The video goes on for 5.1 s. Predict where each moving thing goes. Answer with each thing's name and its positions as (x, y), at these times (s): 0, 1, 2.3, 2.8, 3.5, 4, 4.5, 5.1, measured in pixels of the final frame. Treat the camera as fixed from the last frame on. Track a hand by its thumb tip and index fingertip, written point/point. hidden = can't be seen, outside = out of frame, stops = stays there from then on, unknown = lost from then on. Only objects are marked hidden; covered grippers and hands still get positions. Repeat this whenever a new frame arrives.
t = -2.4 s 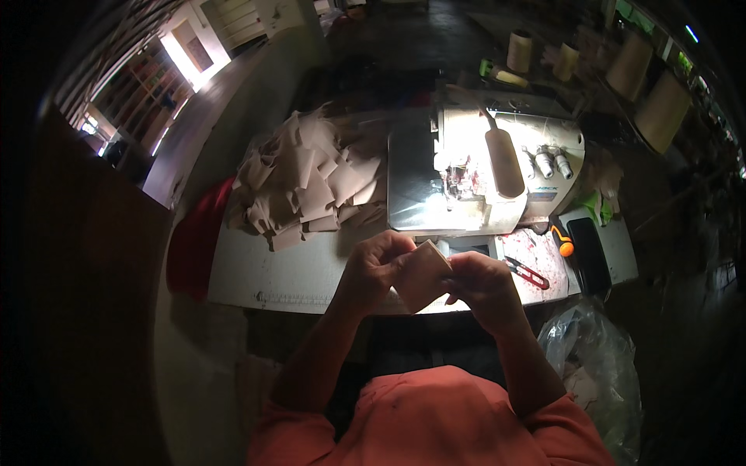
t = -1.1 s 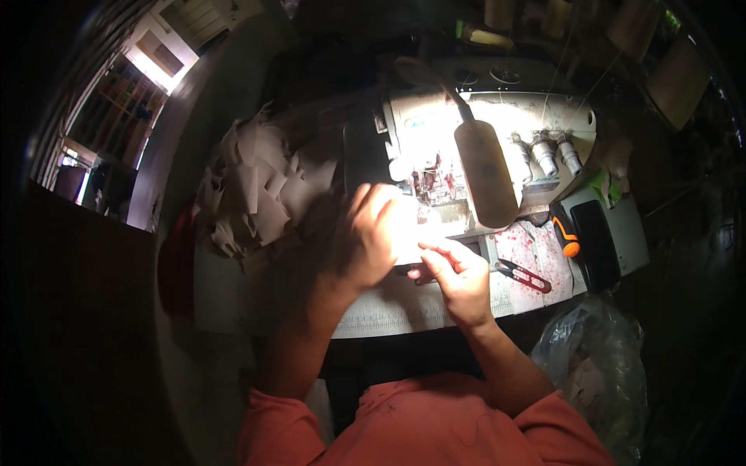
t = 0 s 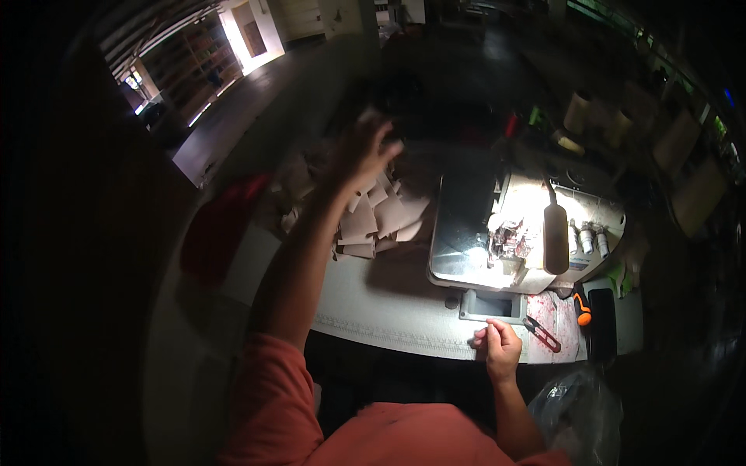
pile of beige fabric pieces: (361, 207) (347, 200) (303, 151) (555, 312) outside outside (562, 461) (557, 462)
left hand: (397, 145)/(388, 123) (292, 165)/(279, 152) (250, 144)/(265, 144) (537, 104)/(513, 69) (560, 458)/(553, 460) (526, 456)/(536, 448) outside outside
right hand: (490, 328)/(484, 322) (386, 199)/(406, 161) (318, 132)/(334, 118) (719, 324)/(705, 225) outside outside outside/(599, 450) (582, 448)/(607, 437)

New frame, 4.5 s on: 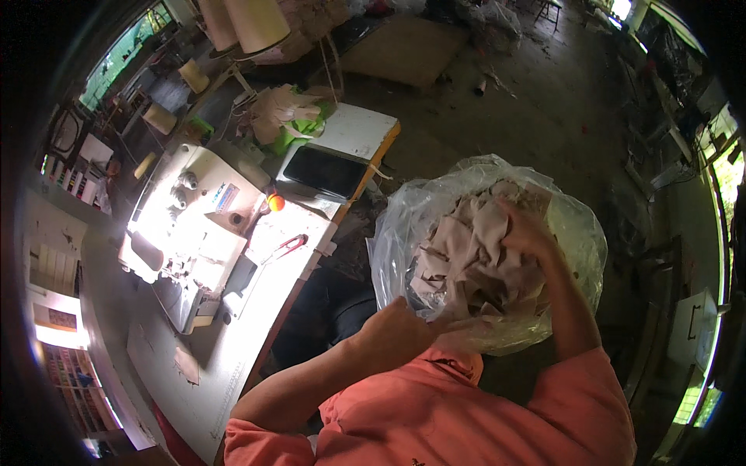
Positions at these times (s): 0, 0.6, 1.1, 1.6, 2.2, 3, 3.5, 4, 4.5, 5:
pile of beige fabric pieces: (478, 256) (458, 274) (461, 266) (461, 266) (461, 266) (461, 266) hidden hidden hidden hidden
small beige fabric piece: (186, 365) (186, 365) (187, 358) (180, 333) hidden hidden hidden hidden hidden hidden
small beige fabric piece: hidden hidden (179, 315) (192, 308) hidden hidden hidden hidden hidden hidden
stack of beige fabric strips: (315, 464) (315, 464) (315, 464) (315, 464) (315, 464) (315, 464) (315, 464) (334, 461) (347, 458) (346, 456)
left hand: (420, 337)/(439, 322) (426, 342)/(434, 316) (196, 351)/(181, 352) (190, 320)/(185, 316) (380, 357)/(358, 305) (345, 362)/(343, 353) outside (346, 449)/(340, 460) (342, 439)/(342, 451) (345, 436)/(336, 444)
right hand: (504, 248)/(496, 204) (461, 236)/(465, 199) (412, 237)/(404, 206) (404, 248)/(393, 226) (396, 272)/(386, 222) (495, 175)/(494, 152) (276, 304)/(262, 292) (288, 347)/(268, 348) (298, 339)/(279, 342) (302, 343)/(283, 344)

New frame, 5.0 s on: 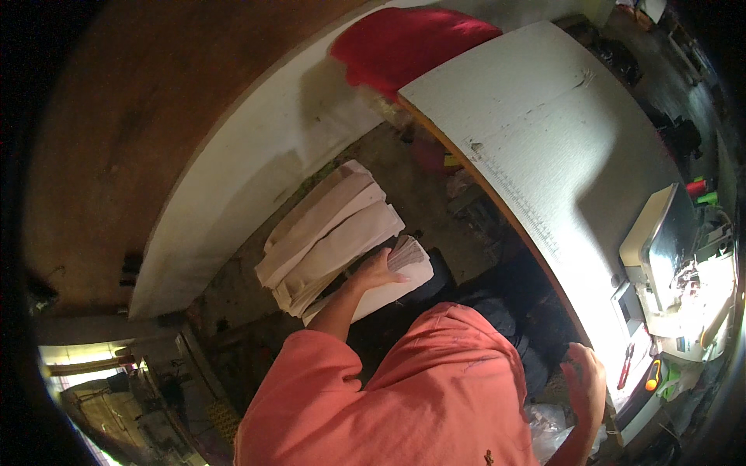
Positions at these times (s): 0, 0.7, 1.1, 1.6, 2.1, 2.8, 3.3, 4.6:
stack of beige fabric strips: (382, 283) (400, 321) (435, 331) (447, 333) (535, 342) (562, 241) (553, 227) (535, 213)
left hand: (405, 283)/(388, 252) (361, 337)/(417, 288) (425, 338)/(474, 297) (493, 310)/(507, 300) (465, 308)/(484, 299) (500, 122)/(511, 110) (518, 179)/(549, 163) (496, 131)/(482, 104)
right hand: (566, 370)/(573, 349) (467, 277)/(433, 271) (529, 307)/(506, 289) (490, 341)/(511, 306) (614, 377)/(634, 344) (629, 342)/(639, 322) (580, 333)/(619, 298) (584, 326)/(617, 297)

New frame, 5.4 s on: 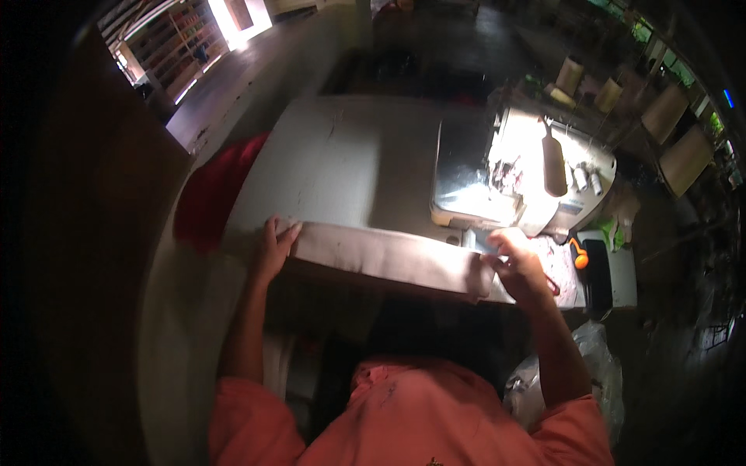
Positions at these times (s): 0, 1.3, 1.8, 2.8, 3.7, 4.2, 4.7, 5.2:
stack of beige fabric strips: (382, 256) (363, 257) stops
beige fabric strip: hidden (361, 244) (370, 245) (338, 243) (347, 222) (346, 239) (356, 236) (406, 244)
left hand: (296, 233)/(276, 221) (460, 265)/(455, 262) (454, 292)/(446, 297) (251, 188)/(266, 164) (219, 168)/(235, 141) (244, 182)/(255, 154) (265, 189)/(276, 160) (477, 282)/(470, 227)
right hand: (482, 260)/(491, 243) (501, 281)/(507, 256) (472, 240)/(470, 247) (508, 386)/(505, 389) (479, 279)/(473, 270) (487, 271)/(482, 274) (478, 244)/(478, 247) (473, 258)/(470, 248)

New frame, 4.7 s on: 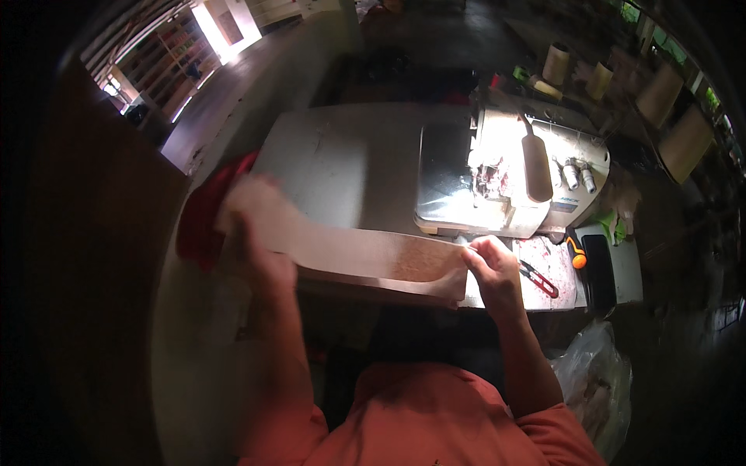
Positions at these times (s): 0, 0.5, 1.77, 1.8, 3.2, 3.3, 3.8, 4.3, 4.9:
beige fabric strip: (344, 250) (394, 256) (442, 251) (443, 248) (431, 151) (404, 173) stops
beige fabric strip: hidden hidden hidden hidden hidden hidden (358, 257) (359, 257) (391, 262)
left hand: (245, 215)/(257, 185) (464, 294)/(454, 237) (463, 216)/(463, 211) (464, 214)/(464, 206) (441, 150)/(445, 145) (443, 231)/(443, 226) (440, 269)/(439, 268) (421, 298)/(422, 296) (468, 295)/(455, 228)
right hand: (466, 253)/(467, 256) (459, 269)/(457, 258) (470, 247)/(471, 242) (469, 245)/(471, 239) (496, 266)/(490, 258) (502, 268)/(495, 261) (453, 275)/(454, 275) (445, 259)/(455, 258) (478, 248)/(459, 252)

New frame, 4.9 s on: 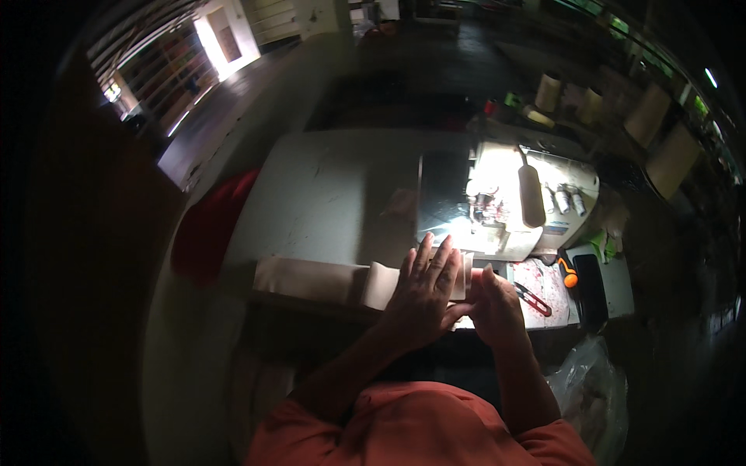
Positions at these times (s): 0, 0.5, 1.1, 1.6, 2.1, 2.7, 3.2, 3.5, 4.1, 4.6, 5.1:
beige fabric strip: (396, 285) (433, 295) (452, 261) (451, 248) (431, 197) (411, 204) (411, 204) (411, 204) (411, 204) (411, 204) hidden
beige fabric strip: hidden hidden hidden hidden hidden (365, 284) (360, 280) (397, 286) (439, 296) (459, 263) (452, 249)
left hand: (468, 316)/(456, 253) (455, 269)/(454, 270) (467, 238)/(463, 230) (458, 234)/(465, 227) (445, 178)/(448, 165) (444, 293)/(438, 293) (254, 260)/(266, 239) (461, 321)/(449, 266) (454, 266)/(448, 272) (466, 252)/(467, 243) (459, 231)/(463, 226)
right hand: (478, 272)/(460, 276) (459, 303)/(458, 282) (468, 267)/(475, 250) (468, 260)/(463, 249) (489, 280)/(482, 271) (473, 297)/(473, 288) (487, 287)/(480, 288) (466, 281)/(452, 285) (461, 301)/(459, 294) (464, 277)/(475, 263) (465, 261)/(461, 253)

